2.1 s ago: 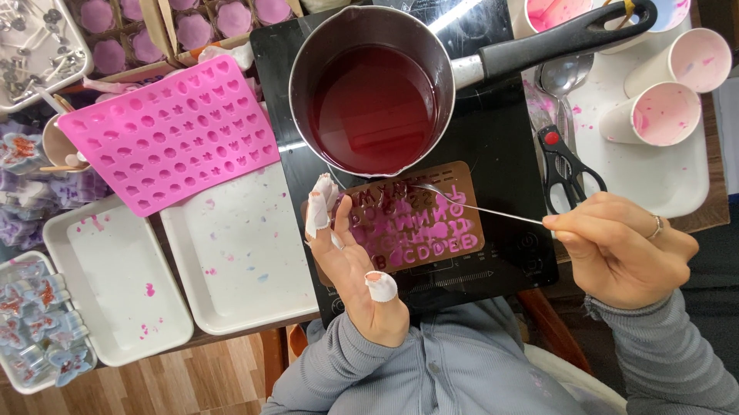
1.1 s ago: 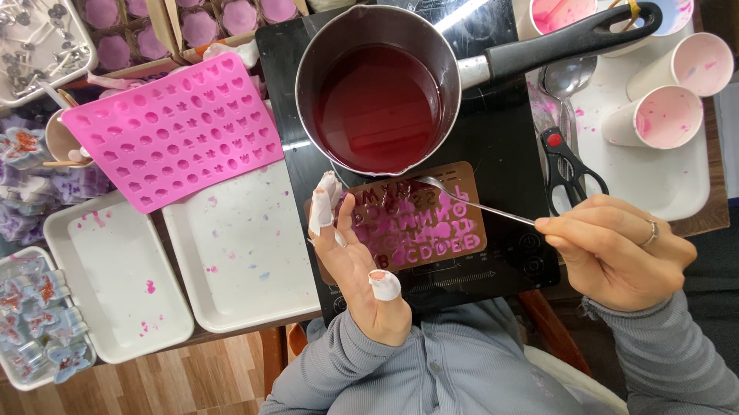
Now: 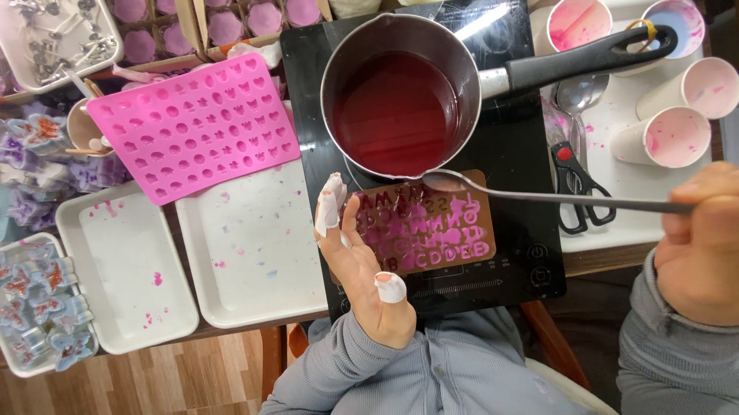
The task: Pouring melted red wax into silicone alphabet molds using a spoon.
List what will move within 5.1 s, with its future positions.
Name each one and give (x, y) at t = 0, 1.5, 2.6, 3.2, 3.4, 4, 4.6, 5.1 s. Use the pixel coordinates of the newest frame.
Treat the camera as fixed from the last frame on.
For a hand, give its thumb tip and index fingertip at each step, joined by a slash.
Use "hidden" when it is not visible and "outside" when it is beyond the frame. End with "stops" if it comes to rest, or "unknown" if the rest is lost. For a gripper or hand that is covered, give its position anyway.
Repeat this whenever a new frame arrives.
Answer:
long thin metal spoon: (554, 198) (437, 128) (449, 134) (498, 167) (509, 187) (518, 197) (521, 198) (528, 196)
left hand: (385, 271)/(324, 201) (379, 241)/(321, 166) (380, 253)/(321, 184) (382, 263)/(322, 194) (382, 259)/(324, 191) (398, 252)/(342, 186) stops
right hand: (716, 197)/(688, 204) (482, 118)/(477, 113) (541, 121)/(522, 123) (615, 148)/(592, 151) (625, 165)/(603, 169) (610, 177)/(594, 178) stops

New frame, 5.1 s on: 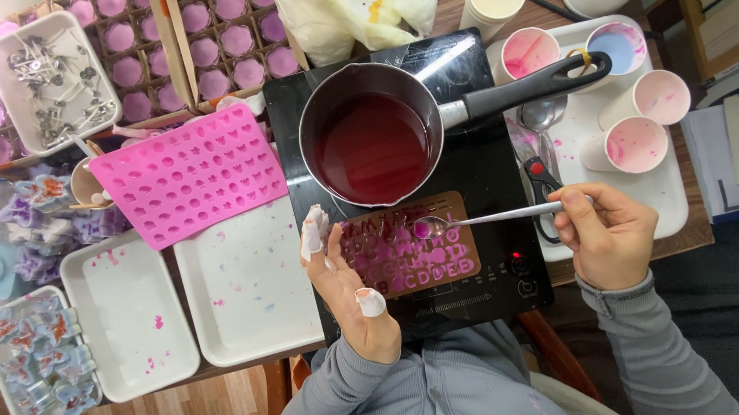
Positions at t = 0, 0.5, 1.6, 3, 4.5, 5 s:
long thin metal spoon: (497, 217) (496, 218) (505, 214) (439, 155) (511, 200) (501, 217)
right hand: (570, 192)/(557, 194) (569, 195)/(557, 194) (580, 191)/(571, 195) (521, 131)/(509, 138) (614, 170)/(596, 176) (590, 191)/(575, 201)

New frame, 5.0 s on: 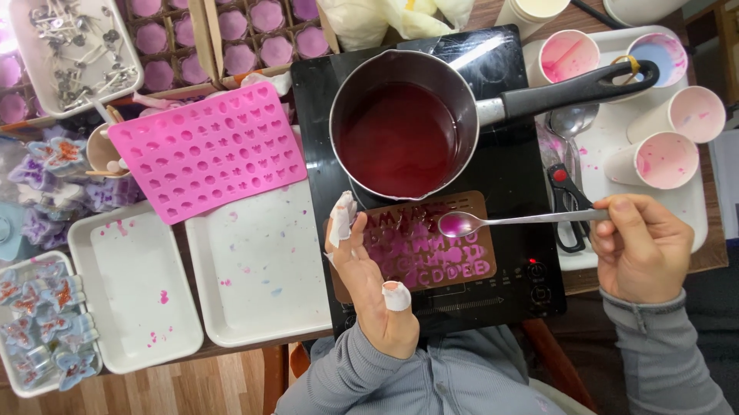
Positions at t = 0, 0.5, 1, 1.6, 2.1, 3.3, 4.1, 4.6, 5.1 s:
long thin metal spoon: (522, 219) (520, 219) (526, 218) (534, 224) (531, 227) (481, 161) (369, 180) (441, 167) (426, 167)
left hand: (391, 280)/(338, 211) (394, 276)/(340, 209) (393, 271)/(339, 206) (388, 272)/(338, 208) (389, 277)/(335, 208) (374, 290)/(326, 213) (395, 289)/(366, 213) (384, 283)/(357, 206) (376, 284)/(347, 205)
right hand: (619, 200)/(601, 209) (617, 201)/(602, 202) (617, 198)/(603, 201) (618, 208)/(604, 212) (615, 214)/(604, 219) (567, 141)/(558, 144) (400, 219)/(395, 196) (494, 166)/(487, 158) (497, 165)/(488, 160)

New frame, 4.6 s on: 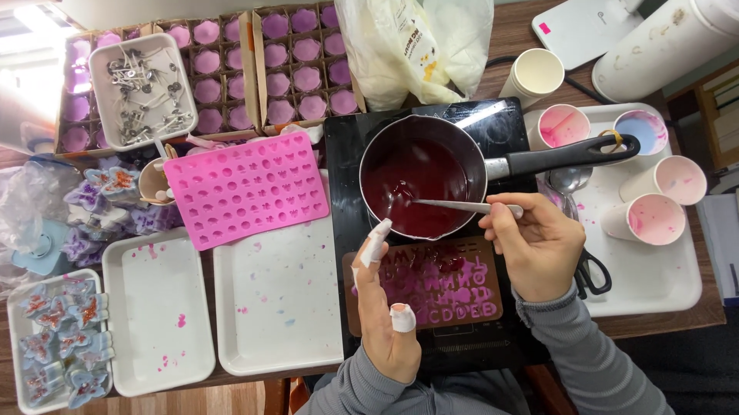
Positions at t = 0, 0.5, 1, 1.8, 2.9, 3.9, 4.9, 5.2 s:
long thin metal spoon: (450, 204) (437, 204) (449, 203) (463, 207) (532, 263) (537, 252) stops
left hand: (400, 299)/(376, 233) (393, 300)/(367, 232) (397, 302)/(365, 234) (408, 295)/(368, 230) stops
right hand: (497, 206)/(491, 198) (500, 206)/(493, 201) (525, 207)/(516, 200) (543, 218)/(535, 210) (628, 271)/(616, 267) (613, 259)/(606, 255) (616, 259)/(609, 256) (610, 257)/(604, 255)

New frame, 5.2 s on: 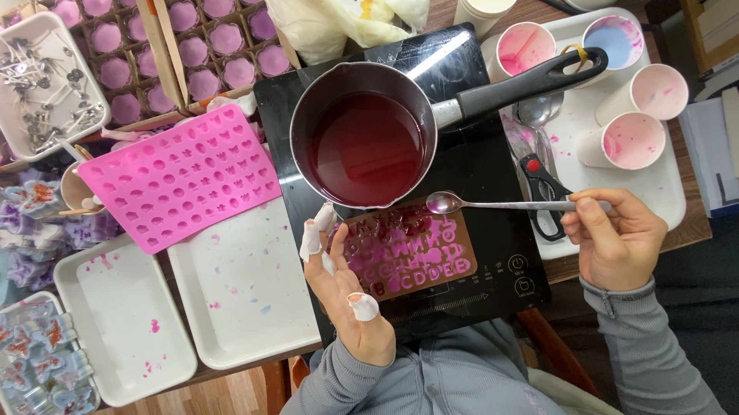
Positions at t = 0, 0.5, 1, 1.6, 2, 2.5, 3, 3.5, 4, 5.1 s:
long thin metal spoon: (508, 205) (499, 208) (508, 208) (517, 200) (516, 203) (510, 211) (504, 226) (497, 223) (504, 216) (494, 228)
right hand: (585, 199)/(578, 199) (574, 200)/(566, 198) (606, 194)/(594, 195) (599, 191)/(589, 192) (595, 193)/(588, 194) (588, 205)/(590, 202) (585, 220)/(593, 219) (567, 220)/(574, 213) (581, 214)/(586, 215) (563, 224)/(572, 223)

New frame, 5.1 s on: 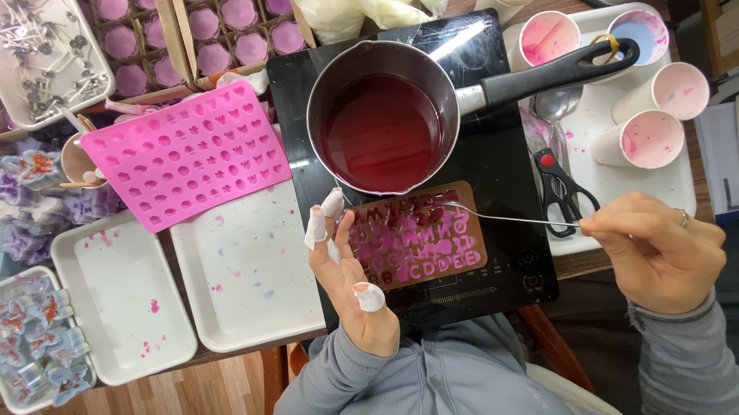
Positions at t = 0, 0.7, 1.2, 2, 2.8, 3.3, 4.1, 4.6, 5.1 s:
long thin metal spoon: (514, 220) (512, 211) (506, 216) (503, 214) (510, 209) (513, 214) (426, 242) hidden hidden
left hand: (364, 280)/(314, 210) (363, 279)/(313, 210) (362, 279)/(312, 211) (363, 279)/(312, 210) (363, 280)/(314, 210) (362, 282)/(314, 211) (360, 275)/(351, 205) (408, 264)/(396, 235) (394, 274)/(380, 262)
right hand: (588, 218)/(598, 218) (584, 211)/(594, 206) (578, 214)/(588, 209) (573, 213)/(581, 208) (583, 209)/(591, 204) (591, 211)/(600, 205) (478, 255)/(484, 240) (432, 276)/(421, 264) (390, 303)/(391, 280)

